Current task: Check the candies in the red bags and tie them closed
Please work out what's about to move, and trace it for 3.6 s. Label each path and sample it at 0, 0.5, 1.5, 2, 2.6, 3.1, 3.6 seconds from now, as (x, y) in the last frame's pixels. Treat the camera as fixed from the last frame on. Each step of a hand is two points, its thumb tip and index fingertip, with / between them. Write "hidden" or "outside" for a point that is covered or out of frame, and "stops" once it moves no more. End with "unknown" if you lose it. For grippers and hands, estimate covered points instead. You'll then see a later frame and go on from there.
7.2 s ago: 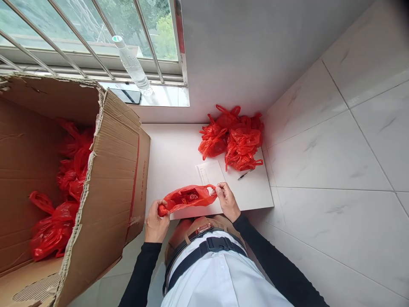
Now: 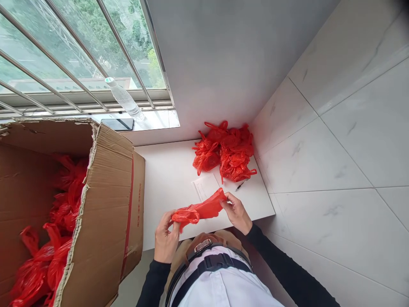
red plastic candy bag: (199, 211) (200, 214) (199, 218) (197, 217) (204, 224) (208, 222) (200, 219)
left hand: (179, 215)/(182, 213) (179, 221)/(181, 213) (186, 223)/(187, 221) (175, 225)/(181, 218) (221, 230)/(219, 220) (207, 211)/(214, 214) (205, 225)/(207, 218)
right hand: (221, 199)/(222, 205) (219, 207)/(218, 212) (222, 216)/(216, 207) (227, 210)/(220, 210) (211, 231)/(205, 223) (216, 219)/(214, 218) (213, 207)/(204, 206)

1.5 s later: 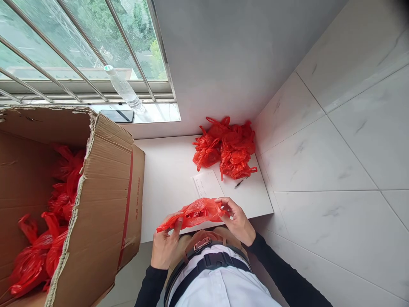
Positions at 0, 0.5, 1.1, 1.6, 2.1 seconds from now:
red plastic candy bag: (197, 213) (194, 212) (202, 219) (205, 218) (198, 214)
left hand: (183, 218)/(185, 216) (172, 219)/(178, 212) (219, 226)/(216, 216) (205, 206)/(211, 210) (203, 221)/(205, 214)
right hand: (219, 212)/(214, 203) (225, 206)/(218, 206) (208, 227)/(202, 218) (214, 215)/(212, 214) (211, 202)/(202, 201)

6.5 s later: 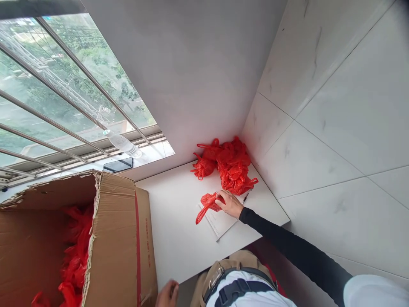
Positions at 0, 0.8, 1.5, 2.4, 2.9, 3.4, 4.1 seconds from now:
red plastic candy bag: (210, 202) (209, 223) (204, 237) (198, 238) (202, 238) (210, 245) (201, 246)
left hand: (181, 268)/(181, 272) (179, 249)/(185, 255) (194, 242)/(199, 238) (179, 243)/(181, 237) (189, 247)/(181, 253) (197, 253)/(187, 268) (177, 251)/(184, 267)
right hand: (215, 200)/(216, 199) (220, 222)/(219, 222) (213, 233)/(212, 229) (222, 230)/(219, 230) (223, 230)/(222, 230) (227, 233)/(227, 234) (230, 240)/(221, 228)

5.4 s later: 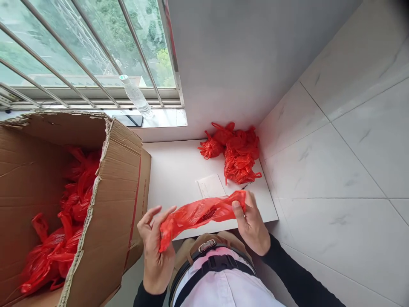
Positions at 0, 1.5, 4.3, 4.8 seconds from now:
left hand: (170, 226)/(175, 211) (200, 218)/(204, 224) unknown
right hand: (236, 203)/(225, 202) (206, 218)/(201, 213) unknown

